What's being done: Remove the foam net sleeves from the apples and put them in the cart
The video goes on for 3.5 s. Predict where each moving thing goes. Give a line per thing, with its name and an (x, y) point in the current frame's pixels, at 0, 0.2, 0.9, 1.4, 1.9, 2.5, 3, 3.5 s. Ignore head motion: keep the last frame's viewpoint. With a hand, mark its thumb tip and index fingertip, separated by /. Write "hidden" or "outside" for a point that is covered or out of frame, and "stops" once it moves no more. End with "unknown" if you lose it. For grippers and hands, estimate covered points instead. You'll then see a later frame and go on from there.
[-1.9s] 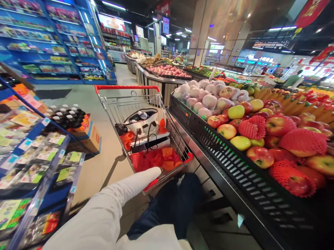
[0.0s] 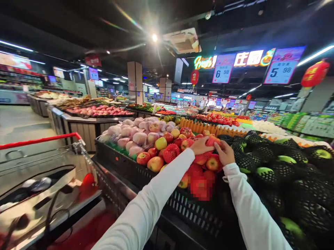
red foam net sleeve: (190, 158) (210, 148) (206, 142) (210, 146) (202, 139) (151, 137) (155, 134) (197, 128)
yellow apple: (161, 144) (161, 144) (161, 144) (161, 144) (161, 144) (162, 144) (161, 141) (207, 128)
right hand: (214, 143)/(215, 142) (216, 142)/(218, 144) (219, 142)/(220, 140) (226, 139)/(217, 138) (220, 146)/(218, 144) unknown

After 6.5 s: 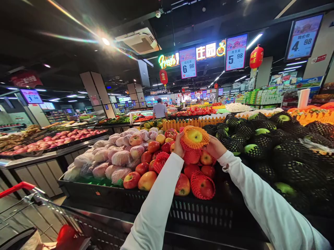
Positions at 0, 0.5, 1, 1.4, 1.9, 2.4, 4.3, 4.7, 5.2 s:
orange foam net sleeve: (194, 141) (194, 141) (197, 142) (201, 137) (208, 136) (203, 135) (170, 117) (179, 125) hidden
red foam net sleeve: hidden hidden hidden (189, 136) (193, 139) (186, 134) (165, 121) (182, 130) (182, 130)
yellow apple: (195, 137) (194, 137) (199, 141) (202, 138) (207, 136) (205, 135) (170, 118) (179, 127) hidden
right hand: (207, 135)/(201, 135) (203, 143)/(201, 138) (201, 141)/(204, 138) (195, 146)/(201, 134) (200, 143)/(209, 129) (199, 141)/(210, 131) (193, 148)/(196, 152) stops

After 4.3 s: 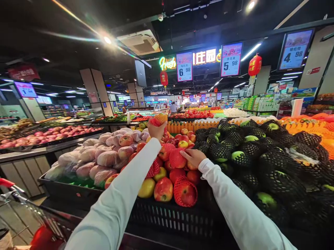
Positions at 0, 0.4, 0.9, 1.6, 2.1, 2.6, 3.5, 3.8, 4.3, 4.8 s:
orange foam net sleeve: (160, 119) (171, 128) hidden hidden hidden hidden hidden hidden hidden hidden
red foam net sleeve: (154, 123) (174, 133) (175, 133) (175, 132) (175, 134) (162, 144) (115, 179) (110, 163) (190, 140) (182, 145)
yellow apple: (160, 120) (170, 129) hidden hidden hidden hidden hidden hidden hidden hidden
red apple: (111, 182) (111, 182) (111, 182) (111, 182) (111, 182) (110, 182) (110, 182) (112, 160) (190, 133) (171, 134)
left hand: (166, 122)/(156, 119) (172, 138)/(175, 127) (172, 137)/(175, 128) (175, 133)/(173, 127) (173, 135)/(175, 132) unknown
right hand: (180, 152)/(185, 157) (180, 152)/(185, 156) (180, 152)/(185, 157) (179, 152)/(185, 157) (179, 152)/(185, 157) (179, 152)/(185, 154) (181, 151)/(183, 137) (181, 151)/(183, 136) (188, 153)/(188, 150) (187, 145)/(188, 145)

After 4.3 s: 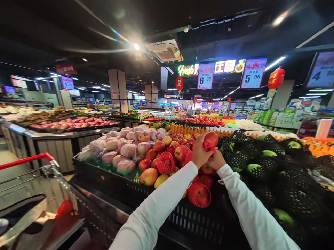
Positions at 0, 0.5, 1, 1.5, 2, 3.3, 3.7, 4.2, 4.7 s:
red foam net sleeve: (209, 146) (200, 149) (199, 149) (208, 142) (215, 147) hidden (210, 147) (207, 149) (207, 149)
red apple: (211, 140) (192, 138) (190, 137) (188, 139) (204, 148) (197, 141) (190, 137) (197, 139) (203, 147)
left hand: (216, 148)/(211, 133) (202, 142)/(190, 134) (198, 141)/(187, 132) (193, 138)/(188, 137) (211, 157)/(205, 143) (204, 146)/(194, 137) (197, 139)/(188, 133) (197, 139)/(194, 136) (204, 145)/(205, 142)
right hand: (204, 158)/(204, 155) (205, 150)/(206, 150) (201, 152)/(206, 148) (217, 144)/(220, 144) (212, 145)/(220, 142) unknown

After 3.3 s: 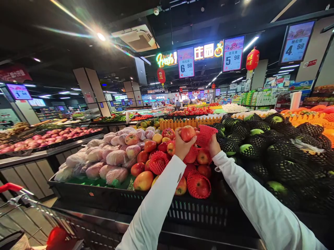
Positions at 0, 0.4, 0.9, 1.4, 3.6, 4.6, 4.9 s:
red foam net sleeve: hidden (202, 136) (199, 139) (199, 139) (197, 143) (195, 141) (190, 135)
red apple: (187, 133) (180, 130) (187, 130) (194, 138) (195, 146) (193, 144) (191, 137)
left hand: (195, 137)/(184, 130) (188, 131)/(177, 126) (188, 131)/(184, 128) (195, 135)/(196, 132) (190, 138)/(190, 136) (188, 137)/(188, 137) (188, 132)/(187, 131)

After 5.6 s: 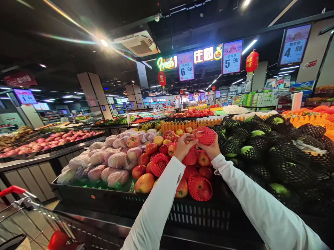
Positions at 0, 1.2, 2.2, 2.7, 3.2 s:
red foam net sleeve: (205, 136) hidden (196, 141) (198, 145) (198, 146)
red apple: (204, 136) hidden (196, 141) (198, 145) (198, 146)
right hand: (196, 143)/(210, 131) (199, 140)/(206, 127) (200, 140)/(199, 135) (195, 147)/(198, 139) (201, 141)/(201, 141)

